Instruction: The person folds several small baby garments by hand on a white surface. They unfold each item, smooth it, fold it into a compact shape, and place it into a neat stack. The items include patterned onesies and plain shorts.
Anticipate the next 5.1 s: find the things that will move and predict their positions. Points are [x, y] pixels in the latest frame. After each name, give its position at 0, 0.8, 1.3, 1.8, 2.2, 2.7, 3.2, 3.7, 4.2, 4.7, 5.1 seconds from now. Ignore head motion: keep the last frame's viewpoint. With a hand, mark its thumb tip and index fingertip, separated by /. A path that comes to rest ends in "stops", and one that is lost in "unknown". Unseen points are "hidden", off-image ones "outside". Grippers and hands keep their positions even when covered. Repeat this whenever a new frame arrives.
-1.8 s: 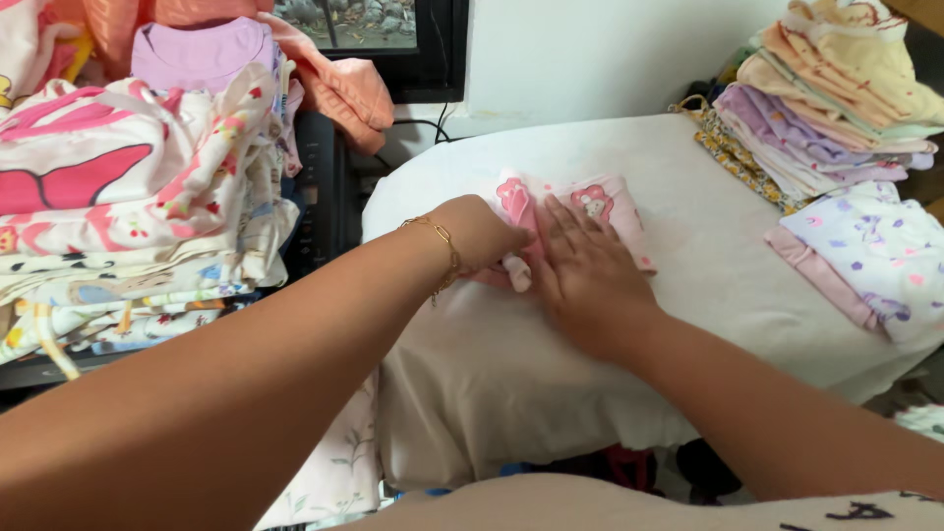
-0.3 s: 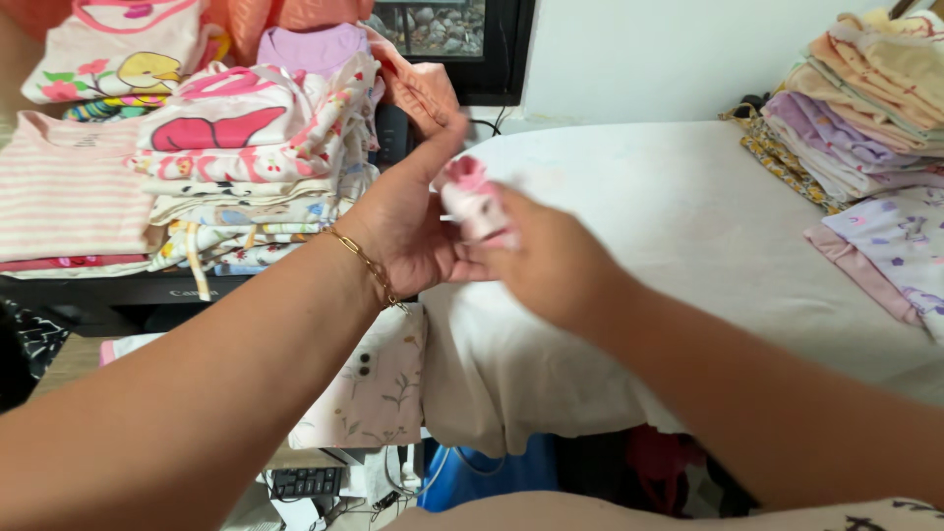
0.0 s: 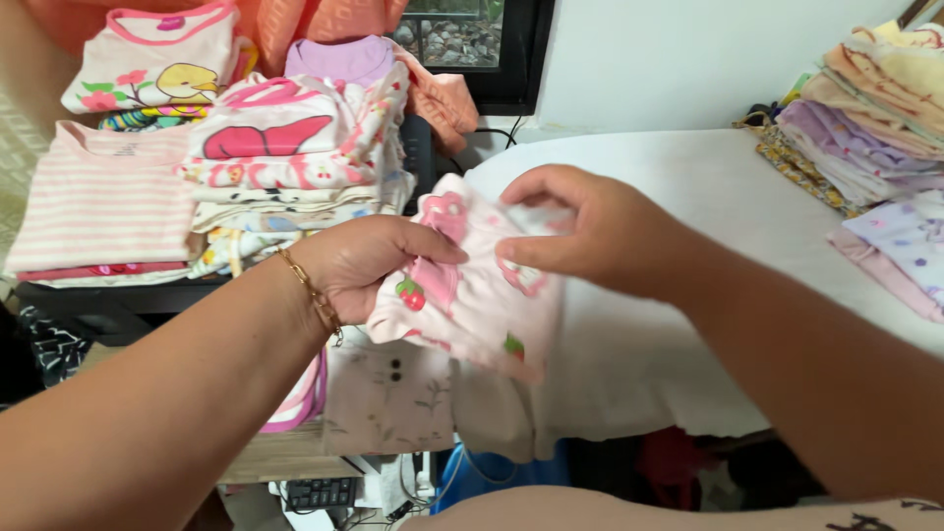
pink cartoon-print baby garment: [469, 283] [464, 345] [508, 330] [509, 337] [505, 346] [412, 381] [400, 394] [412, 397] [352, 397] hidden hidden
pale leaf-print folded garment: [388, 392] [439, 426] [415, 371] [408, 340] [395, 348] [349, 437] hidden hidden hidden hidden hidden
left hand: [458, 254]/[484, 257] [424, 448]/[430, 390] [410, 401]/[413, 359] [390, 376]/[396, 375] [382, 345]/[381, 363] [392, 361]/[391, 328] [375, 396]/[377, 356] [383, 383]/[380, 344] [433, 299]/[435, 330] [692, 234]/[694, 246] outside
right hand: [522, 256]/[520, 213] [513, 326]/[482, 319] [558, 318]/[532, 310] [553, 323]/[526, 311] [552, 334]/[523, 328] [436, 379]/[413, 368] [426, 331]/[433, 338] [443, 340]/[458, 354] [509, 264]/[497, 286] [828, 251]/[773, 269] outside

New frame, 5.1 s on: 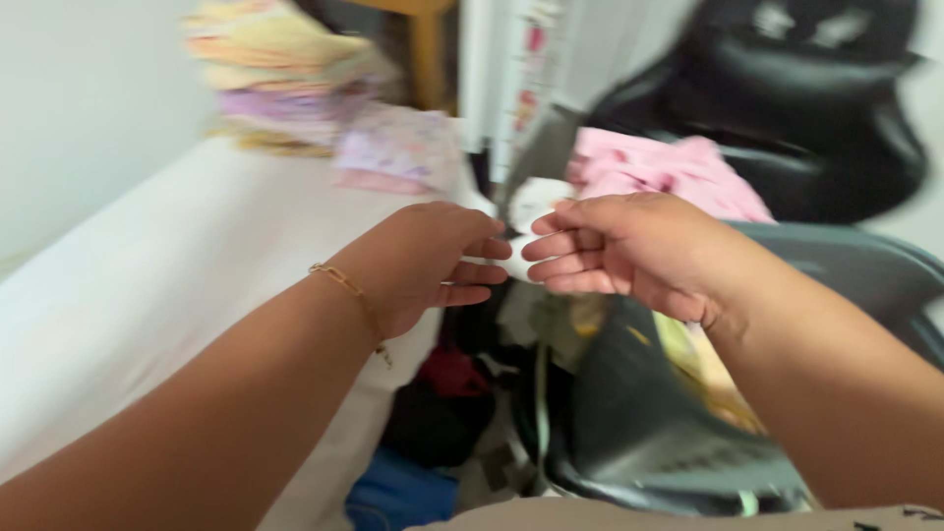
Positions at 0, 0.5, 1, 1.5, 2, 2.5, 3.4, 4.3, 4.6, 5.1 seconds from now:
peach baby pants: hidden [658, 362] [658, 362] [657, 353] [688, 312] [707, 219] [492, 171] [233, 173] [226, 185] [238, 142]
bunch of pink and cream baby clothes: hidden [705, 333] [705, 333] [718, 338] [725, 261] [711, 162] [553, 168] [306, 149] [302, 178] [319, 165]
left hand: [490, 223]/[500, 231] [621, 221]/[616, 227] [637, 284]/[626, 303] [657, 352]/[637, 351] [695, 304]/[713, 317] [673, 191]/[698, 197] [411, 119]/[435, 121] [162, 136]/[193, 130] [179, 140]/[207, 155] [234, 155]/[235, 160]
right hand: [567, 207]/[546, 233] [751, 241]/[719, 259] [641, 355]/[647, 327] [654, 361]/[641, 345] [694, 295]/[678, 296] [722, 171]/[682, 195] [560, 119]/[529, 144] [279, 78]/[252, 111] [254, 126]/[286, 164] [313, 182]/[284, 111]

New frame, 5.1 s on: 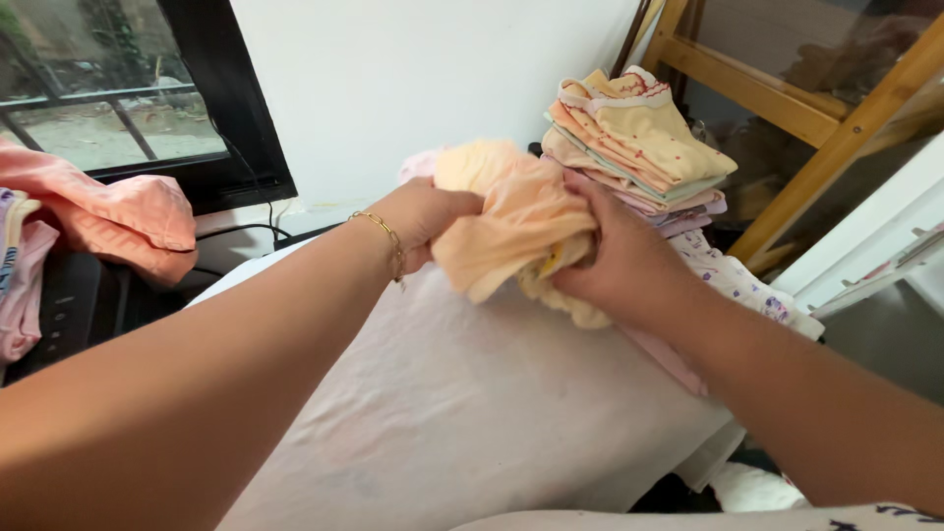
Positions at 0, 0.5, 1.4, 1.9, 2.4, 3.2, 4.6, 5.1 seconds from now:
peach baby pants: [504, 218] [499, 245] [242, 246] [256, 286] [419, 270] [428, 274] [301, 346] [317, 309]
bunch of pink and cream baby clothes: [568, 273] [565, 278] [464, 235] [472, 238] stops
left hand: [487, 203]/[484, 200] [495, 156]/[485, 200] [69, 156]/[138, 150] [225, 160]/[241, 186] [522, 365]/[541, 328] [504, 387]/[501, 375] [210, 271]/[210, 276] [230, 289]/[220, 242]
right hand: [548, 283]/[563, 188] [561, 224]/[521, 181] [466, 257]/[448, 184] [389, 210]/[365, 190] [342, 221]/[309, 220] [315, 196]/[295, 196] [386, 168]/[370, 169] [460, 103]/[438, 100]

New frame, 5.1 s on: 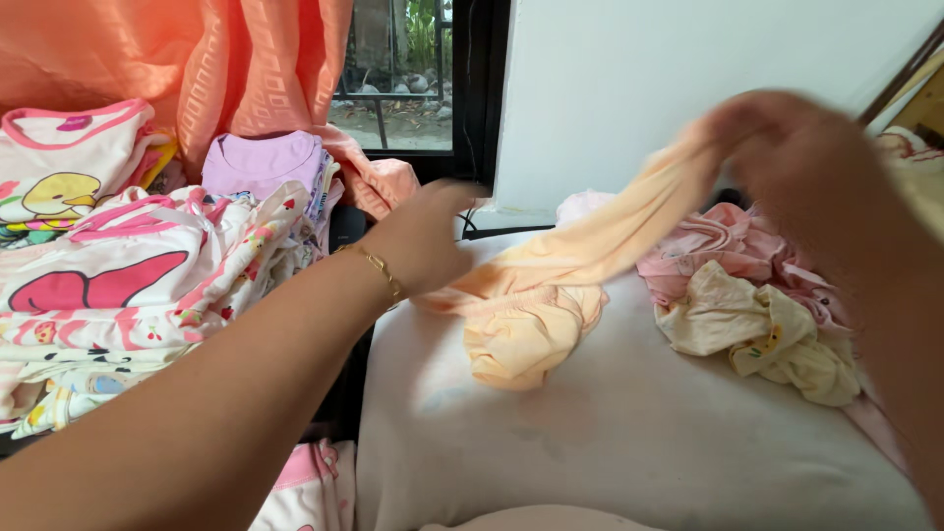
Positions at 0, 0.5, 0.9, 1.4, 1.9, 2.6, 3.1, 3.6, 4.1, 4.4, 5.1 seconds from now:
peach baby pants: [546, 288] [548, 283] [533, 284] [555, 273] [552, 280] [588, 247] [557, 168] [513, 276] [611, 205] [631, 222] [692, 312]
left hand: [479, 254]/[476, 216] [615, 202]/[593, 201] [572, 171]/[563, 160] [587, 202]/[582, 184] [598, 170]/[585, 174] [551, 205]/[503, 254] [487, 185]/[509, 186] [514, 101]/[524, 126] [749, 287]/[743, 266] [793, 348]/[807, 333] [665, 297]/[649, 290]
right hand: [746, 142]/[719, 136] [617, 158]/[617, 176] [622, 216]/[619, 231] [664, 152]/[629, 165] [676, 145]/[651, 165] [681, 76]/[640, 107] [799, 69]/[751, 77] [692, 220]/[719, 184] [611, 187]/[588, 177] [614, 166]/[582, 157] [630, 186]/[584, 176]

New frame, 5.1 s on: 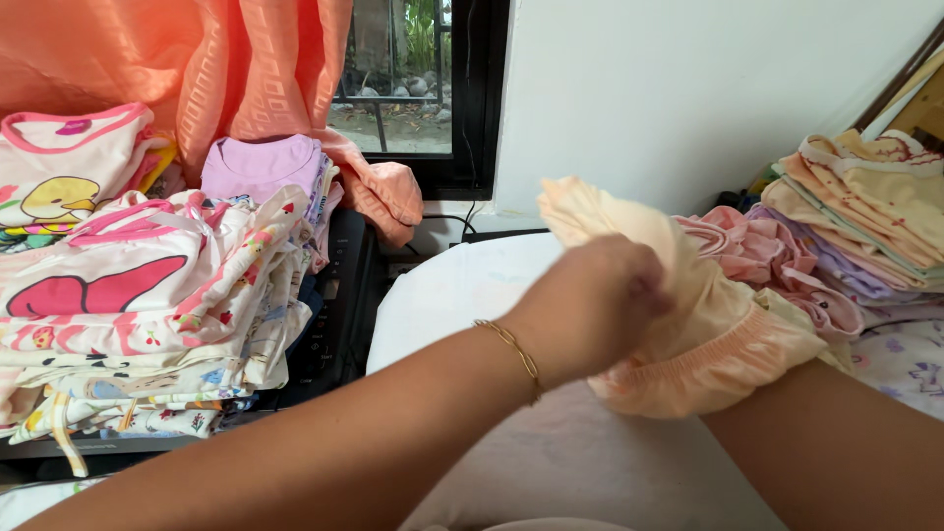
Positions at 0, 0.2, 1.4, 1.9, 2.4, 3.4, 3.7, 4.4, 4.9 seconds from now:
peach baby pants: [693, 317] [706, 304] [543, 237] [582, 293] [571, 299] [558, 282] [547, 287] [464, 144] [538, 230]
left hand: [664, 303]/[648, 295] [697, 348]/[682, 347] [437, 182]/[428, 180] [509, 255]/[512, 202] [595, 242]/[587, 222] [587, 200]/[576, 205] [464, 220]/[450, 235] outside [560, 168]/[563, 171]
right hand: [630, 189]/[583, 180] [627, 193]/[574, 185] [747, 137]/[709, 144] [727, 187]/[718, 161] [611, 258]/[616, 204] [654, 239]/[655, 221] [698, 227]/[709, 216] [595, 234]/[587, 212] [645, 190]/[630, 183]

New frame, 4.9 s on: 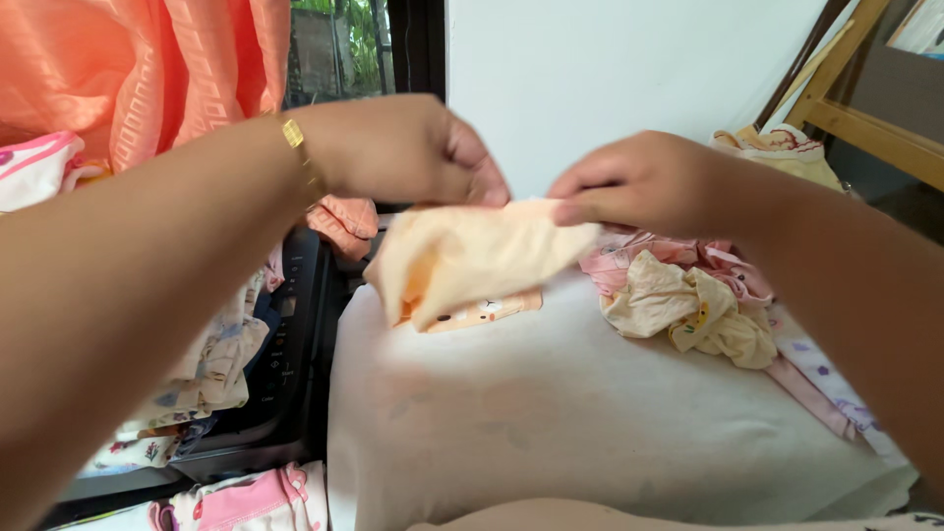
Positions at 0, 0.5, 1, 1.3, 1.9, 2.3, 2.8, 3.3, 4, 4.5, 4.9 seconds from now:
peach baby pants: [475, 258] [504, 240] [507, 209] [505, 190] [503, 222] [483, 222] [477, 215] [512, 154] [482, 223] [460, 157] [429, 190]
left hand: [487, 201]/[492, 204] [445, 196]/[449, 173] [422, 139]/[386, 130] [429, 99]/[414, 89] [506, 136]/[502, 144] [494, 114]/[514, 97] [505, 76]/[541, 45] unknown
right hand: [564, 216]/[554, 210] [641, 207]/[638, 202] [670, 168]/[659, 160] [653, 120]/[651, 108] [563, 93]/[560, 72] [530, 164]/[504, 149] [557, 212]/[547, 208] [621, 119]/[539, 111] [586, 191]/[546, 188] [582, 187]/[538, 166] [522, 343]/[493, 315]

